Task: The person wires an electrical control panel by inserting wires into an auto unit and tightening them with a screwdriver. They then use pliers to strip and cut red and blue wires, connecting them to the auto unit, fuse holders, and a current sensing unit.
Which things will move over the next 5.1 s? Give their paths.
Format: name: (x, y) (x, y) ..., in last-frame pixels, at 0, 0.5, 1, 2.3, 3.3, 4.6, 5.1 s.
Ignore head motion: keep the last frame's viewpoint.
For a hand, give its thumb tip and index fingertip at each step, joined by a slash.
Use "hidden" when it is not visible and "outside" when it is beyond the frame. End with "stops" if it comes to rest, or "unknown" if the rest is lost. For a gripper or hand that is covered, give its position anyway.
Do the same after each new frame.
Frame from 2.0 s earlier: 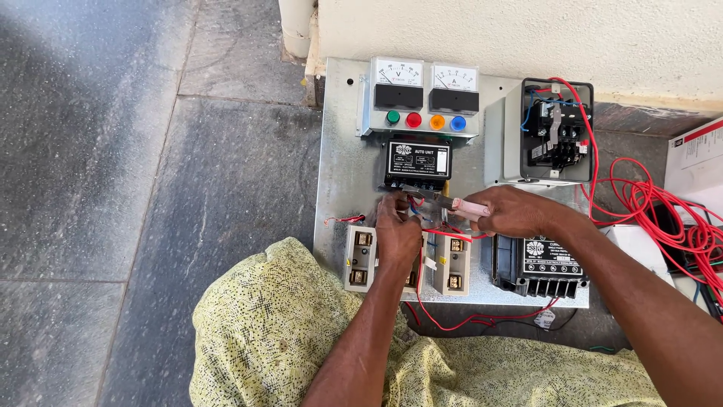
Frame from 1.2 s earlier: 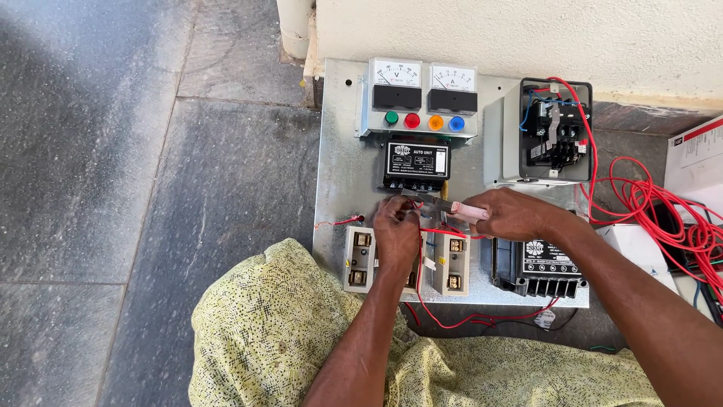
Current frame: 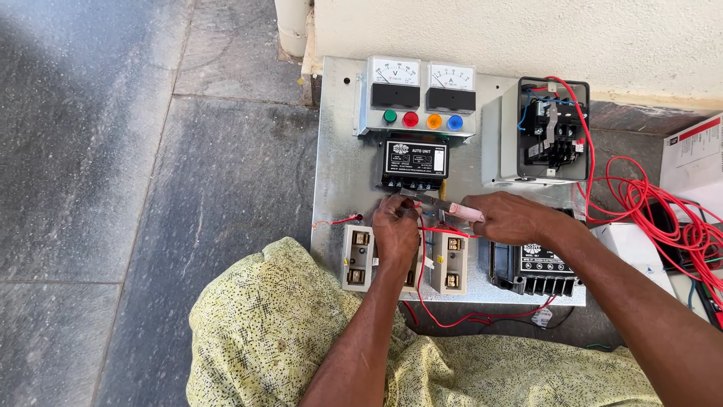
pliers with pink handles: (461, 211) (461, 211) (467, 210) (482, 223) (482, 231) (446, 248) (439, 244)
thin red wire: (416, 205) (417, 204) (413, 203) (422, 202) (434, 206) (425, 210) (426, 206)
left hand: (415, 211)/(416, 206) (420, 211)/(423, 203) (416, 209)/(421, 206) (422, 211)/(424, 207) stops
right hand: (479, 226)/(472, 221) (465, 230)/(467, 221) (465, 225)/(467, 220) (511, 243)/(503, 207) (477, 251)/(486, 258) (434, 261)/(435, 265) (434, 281)/(431, 272)

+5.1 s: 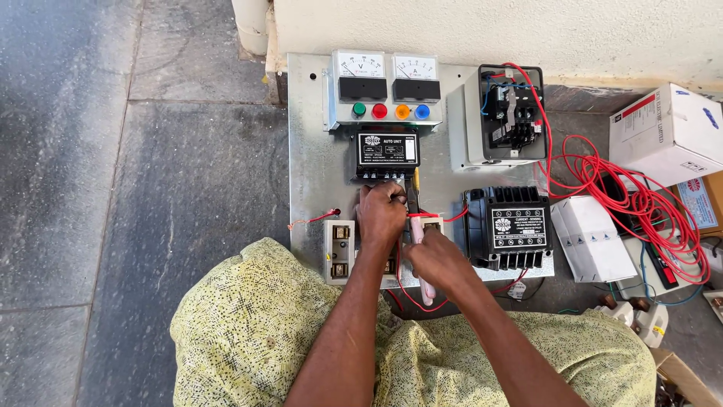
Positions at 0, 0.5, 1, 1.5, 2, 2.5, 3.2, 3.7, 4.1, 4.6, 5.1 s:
pliers with pink handles: (417, 232) (415, 244) (406, 239) (407, 236) (420, 236) (445, 228) (464, 206) (442, 203) (444, 179) stops
thin red wire: (401, 197) hidden hidden hidden hidden (406, 194) (397, 186) (387, 182) stops
left hand: (401, 198)/(403, 196) (412, 200)/(404, 193) (418, 198)/(408, 204) (410, 190)/(404, 204) (404, 189)/(396, 207) (409, 194)/(405, 196) (393, 189)/(395, 190) (384, 185)/(385, 187) (386, 181)/(384, 193) (386, 180)/(386, 191) (387, 183)/(390, 195)
right hand: (416, 267)/(412, 260) (399, 230)/(398, 238) (399, 221)/(402, 228) (401, 216)/(405, 226) (406, 216)/(405, 222) (428, 225)/(426, 227) (460, 195)/(458, 200) (434, 202)/(454, 192) (397, 211)/(402, 209) (411, 207)/(409, 209) (408, 207)/(412, 213)

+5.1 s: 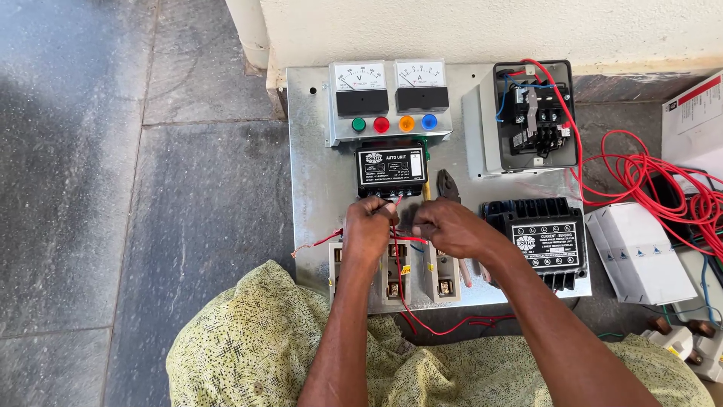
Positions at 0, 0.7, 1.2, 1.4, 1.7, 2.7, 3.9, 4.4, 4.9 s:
thick red wire: (410, 239) (410, 239) (410, 239) (410, 239) (410, 239) (410, 239) (415, 245) (421, 247) (432, 268)
thin black wire: hidden hidden (394, 219) (402, 218) (401, 222) (400, 232) hidden hidden hidden
left hand: (390, 205)/(395, 218) (392, 213)/(396, 211) (394, 210)/(400, 211) (395, 212)/(399, 212) (395, 212)/(399, 211) (379, 211)/(386, 203) (383, 208)/(379, 205) (389, 216)/(388, 216) (411, 230)/(412, 227)
right hand: (415, 231)/(420, 236) (452, 222)/(456, 224) (421, 215)/(424, 214) (412, 227)/(413, 225) (413, 236)/(410, 227) (424, 230)/(420, 233) (419, 233)/(424, 231) (421, 229)/(424, 229) (426, 225)/(423, 223)

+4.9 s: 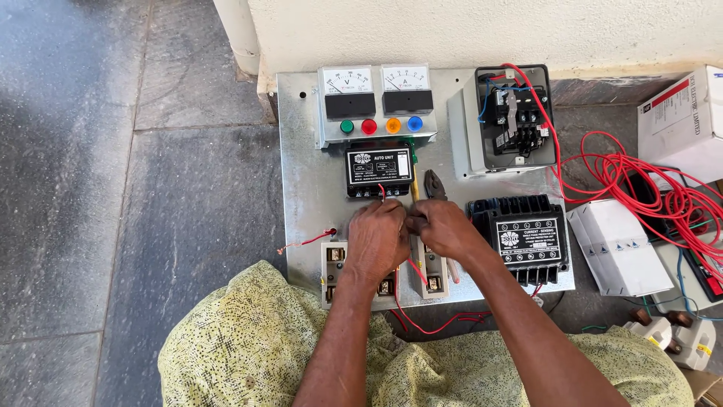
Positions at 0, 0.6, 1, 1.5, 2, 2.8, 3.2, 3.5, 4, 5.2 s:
right hand: (414, 221)/(412, 219) (414, 223)/(408, 217) (429, 221)/(416, 205) (420, 229)/(424, 226) (417, 226)/(411, 219) (408, 211)/(408, 213) (424, 227)/(408, 212) (420, 223)/(420, 220) stops

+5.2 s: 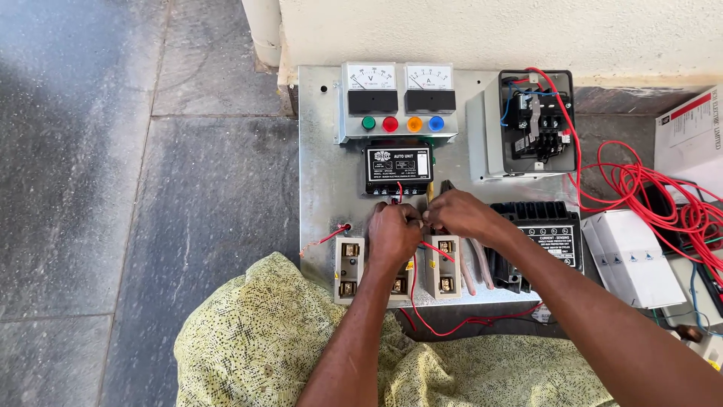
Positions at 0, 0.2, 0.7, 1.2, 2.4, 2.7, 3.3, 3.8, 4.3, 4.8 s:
pliers with pink handles: (468, 245) (468, 245) (468, 245) (468, 245) (468, 245) (468, 245) (468, 245) (468, 245) (468, 245) (473, 228)
thin red wire: (400, 192) (400, 192) (400, 192) (400, 192) (406, 193) (406, 193) (401, 195) (404, 192) (417, 198) (419, 202)
left hand: (415, 220)/(417, 216) (415, 221)/(419, 215) (419, 219)/(421, 214) (382, 208)/(389, 199) (396, 228)/(404, 208) (397, 215)/(402, 206) (389, 205)/(398, 198) (404, 208)/(408, 203) (411, 213)/(413, 208) (409, 210)/(415, 202)
right hand: (435, 220)/(436, 230) (445, 219)/(430, 208) (428, 221)/(430, 231) (426, 221)/(428, 224) (425, 225)/(426, 226) (428, 223)/(429, 223) (429, 223)/(430, 228) (439, 224)/(427, 223) (449, 209)/(444, 221) (448, 221)/(473, 210)

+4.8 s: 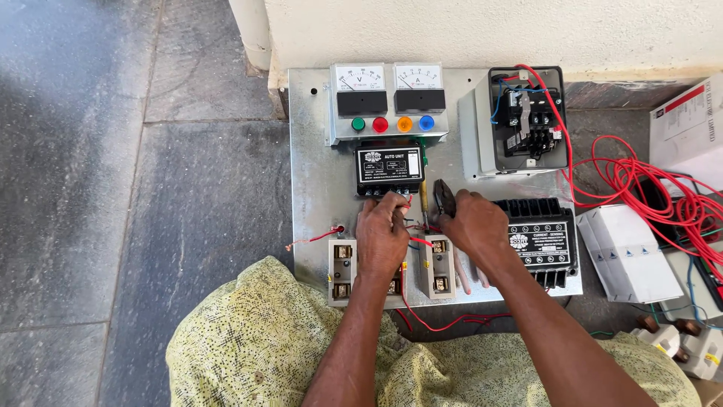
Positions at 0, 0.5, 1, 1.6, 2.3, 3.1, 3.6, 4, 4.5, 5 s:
pliers with pink handles: (454, 232) (494, 210) (466, 230) (436, 242) (431, 249) (420, 252) (424, 246) (422, 242) (425, 242) (407, 243)
right hand: (438, 221)/(462, 210) (507, 171)/(489, 167) (453, 259)/(448, 221) (447, 264)/(455, 231) (440, 270)/(429, 260) (422, 270)/(420, 272) (423, 259)/(429, 241) (425, 193)/(417, 227) (405, 206)/(406, 216) (407, 191)/(403, 204)

